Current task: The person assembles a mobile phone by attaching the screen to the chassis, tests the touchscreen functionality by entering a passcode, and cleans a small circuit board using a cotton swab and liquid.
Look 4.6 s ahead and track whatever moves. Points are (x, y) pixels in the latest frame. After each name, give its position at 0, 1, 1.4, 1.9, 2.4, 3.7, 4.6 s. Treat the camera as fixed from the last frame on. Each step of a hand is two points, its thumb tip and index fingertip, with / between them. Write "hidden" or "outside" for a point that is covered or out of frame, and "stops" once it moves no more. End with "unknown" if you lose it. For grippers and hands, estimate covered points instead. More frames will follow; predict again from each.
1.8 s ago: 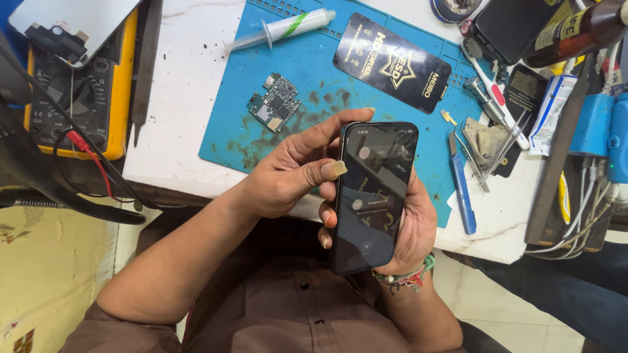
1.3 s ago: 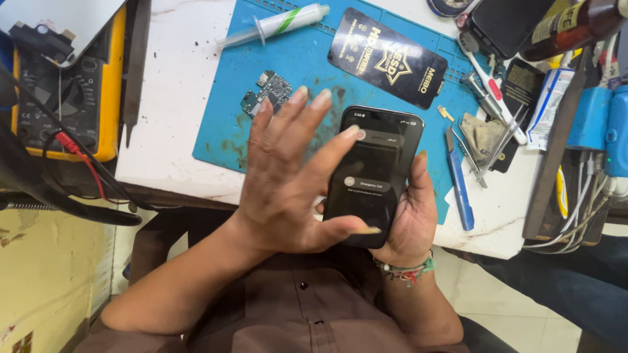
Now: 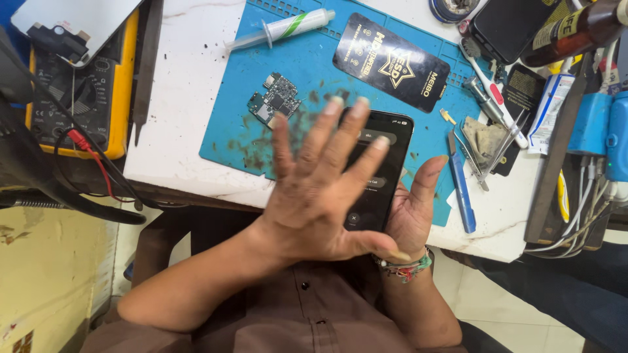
black smartphone: (373, 184) (366, 173) (369, 170) (397, 65) (386, 61) stops
small circuit board: (275, 100) (275, 100) (275, 100) (280, 112) (297, 135) (332, 147) (335, 143)
curved metal tweezers: hidden hidden hidden hidden hidden (533, 98) (472, 133)
stained beige cloth: (484, 140) (484, 140) (484, 140) (484, 140) (484, 140) (494, 120) (452, 108)
left hand: (395, 249)/(377, 140) (308, 175)/(315, 114) (287, 172)/(305, 119) (300, 142)/(270, 90) (312, 159)/(298, 100) (329, 167)/(344, 118) (324, 151)/(330, 121)
right hand: (444, 165)/(363, 145) (447, 160)/(347, 142) (447, 153)/(355, 128) (441, 11)/(397, 16) (512, 48)/(503, 39) (528, 116)/(533, 99) (457, 137)/(458, 123)

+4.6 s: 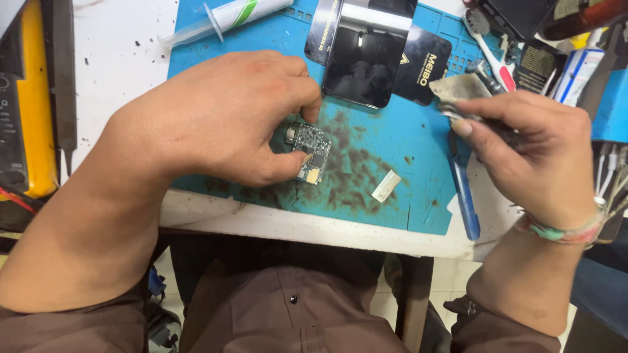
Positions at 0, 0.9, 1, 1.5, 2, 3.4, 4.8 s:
curved metal tweezers: (486, 124) (472, 136) (474, 135) (550, 118) (543, 112) (450, 143) (412, 153)
left hand: (296, 160)/(302, 118) (305, 171)/(289, 122) (304, 170)/(287, 125) (302, 165)/(295, 114) (302, 170)/(293, 121) (306, 174)/(288, 127) (344, 191)/(355, 133)
right hand: (467, 129)/(469, 110) (459, 136)/(458, 119) (464, 134)/(464, 117) (572, 121)/(543, 125) (568, 116)/(535, 119) (429, 148)/(434, 127) (392, 156)/(396, 136)

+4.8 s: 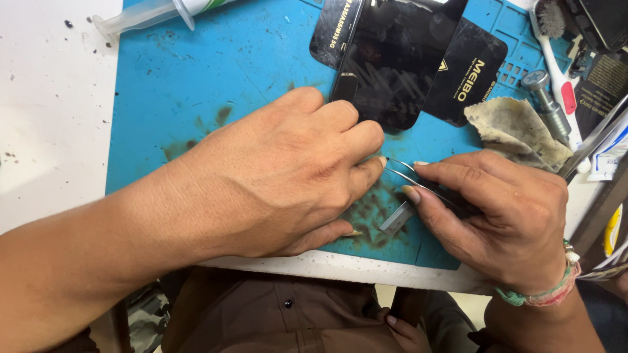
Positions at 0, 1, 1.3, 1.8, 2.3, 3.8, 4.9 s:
curved metal tweezers: (439, 190) (440, 186) (439, 184) (441, 184) (439, 185) (462, 167) (406, 204)
left hand: (350, 233)/(371, 160) (347, 231)/(367, 159) (349, 232)/(367, 160) (349, 231)/(354, 167) (349, 231)/(351, 168) (351, 225)/(356, 166) (305, 206)/(306, 153)
right hand: (412, 188)/(421, 165) (416, 182)/(426, 162) (413, 178)/(427, 162) (416, 179)/(431, 165) (416, 179)/(425, 165) (445, 159)/(458, 144) (392, 200)/(399, 187)

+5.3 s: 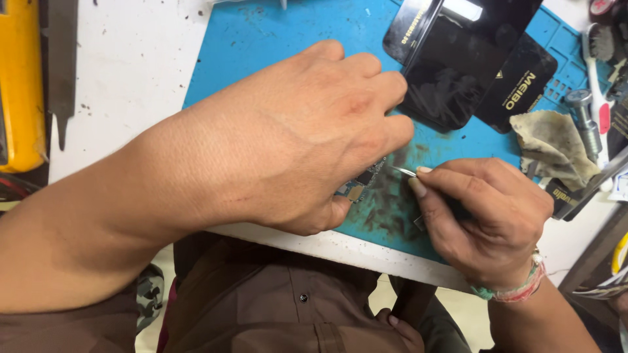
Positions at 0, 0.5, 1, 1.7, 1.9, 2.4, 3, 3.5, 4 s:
small circuit board: (363, 179) (364, 179) (364, 181) (363, 182) (362, 182) (350, 180) stops
curved metal tweezers: (437, 189) (425, 187) (425, 187) (426, 187) (439, 191) (453, 195) stops
left hand: (346, 194)/(365, 142) (351, 190)/(370, 141) (351, 191)/(371, 144) (350, 196)/(370, 142) (348, 200)/(367, 146) (426, 127)/(475, 2) (418, 128)/outside (400, 126)/outside (400, 130)/outside
right hand: (417, 178)/(426, 171) (412, 184)/(417, 175) (411, 186)/(417, 176) (413, 186)/(418, 175) (419, 181)/(423, 173) (555, 138)/(591, 95) (536, 78)/(583, 14) (537, 80)/outside (542, 69)/outside

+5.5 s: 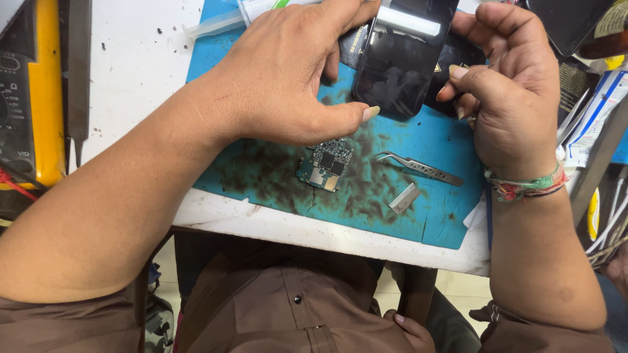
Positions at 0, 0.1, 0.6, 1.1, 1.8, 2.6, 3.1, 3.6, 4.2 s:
right hand: (464, 70)/(482, 9) (465, 71)/(483, 12) (459, 59)/outside (455, 59)/outside (453, 62)/(468, 1) (454, 64)/(469, 8) (456, 65)/(473, 3) (460, 65)/outside (461, 65)/(475, 2)

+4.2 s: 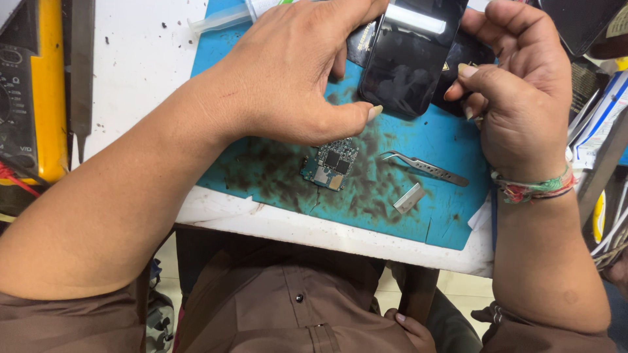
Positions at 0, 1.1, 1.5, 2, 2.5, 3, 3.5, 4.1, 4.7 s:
curved metal tweezers: (426, 168) (426, 168) (426, 168) (426, 168) (420, 167) (420, 145) (466, 89) (507, 77) (503, 81)
syringe with white and green label: (263, 7) (263, 7) (263, 7) (263, 7) (263, 7) (263, 7) (298, 20) (340, 34) (347, 39)
left hand: (363, 111)/(392, 9) (363, 112)/(398, 12) (362, 111)/(398, 8) (364, 109)/(396, 9) (338, 148)/(349, 102) (335, 144)/(330, 100) unknown
right hand: (471, 63)/outside (467, 62)/outside (467, 60)/outside (468, 68)/(485, 12) (411, 194)/(422, 164) (422, 164)/(439, 140) (472, 103)/(482, 61) (493, 85)/(486, 59) (488, 88)/(477, 67)

